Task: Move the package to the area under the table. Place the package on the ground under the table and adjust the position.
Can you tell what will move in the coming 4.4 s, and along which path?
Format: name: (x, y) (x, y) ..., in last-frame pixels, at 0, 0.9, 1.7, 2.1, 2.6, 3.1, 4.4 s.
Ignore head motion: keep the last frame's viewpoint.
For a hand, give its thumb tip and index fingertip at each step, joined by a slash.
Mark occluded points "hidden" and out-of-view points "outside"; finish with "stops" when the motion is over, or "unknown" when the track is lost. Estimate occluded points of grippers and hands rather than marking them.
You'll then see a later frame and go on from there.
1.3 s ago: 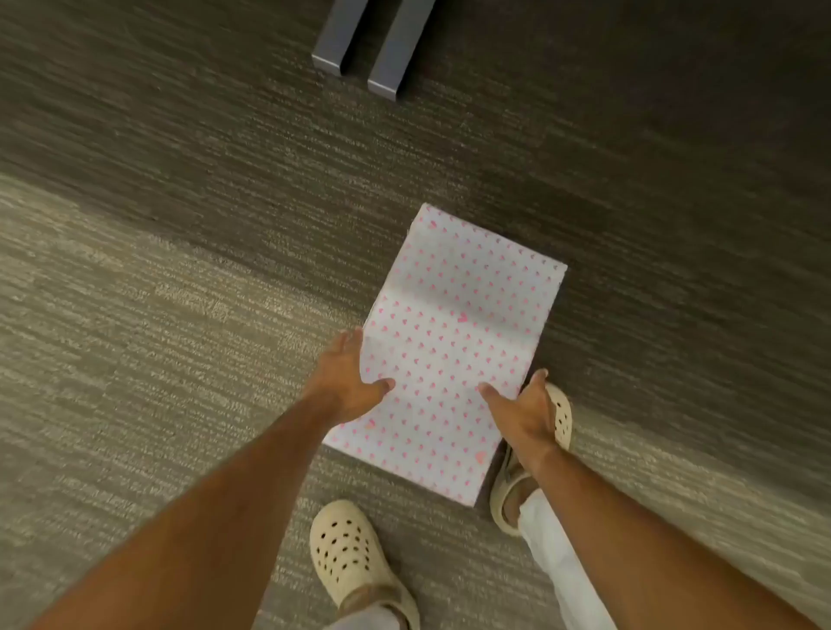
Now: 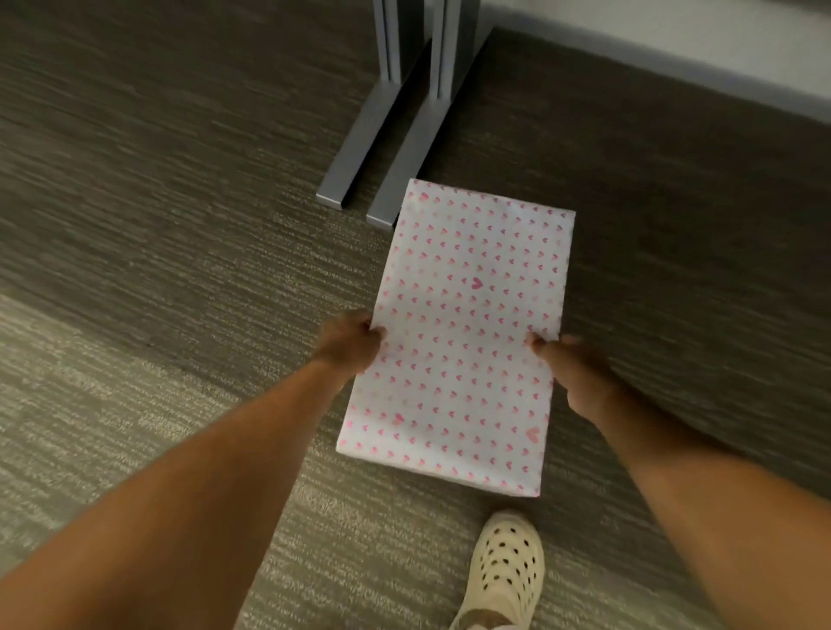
white box wrapped in pink heart paper: (464, 335) (498, 264) (502, 263) (500, 265) (501, 265) (488, 260) (469, 220)
left hand: (386, 320)/(388, 319) (444, 236)/(436, 232) (457, 242)/(432, 190) (461, 262)/(434, 214) (435, 238)/(436, 237) (424, 227)/(428, 230) (405, 209)/(393, 196)
right hand: (530, 328)/(530, 336) (557, 253)/(563, 260) (542, 260)/(602, 221) (533, 277)/(597, 250) (562, 271)/(566, 277) (550, 262)/(552, 265) (522, 235)/(524, 234)

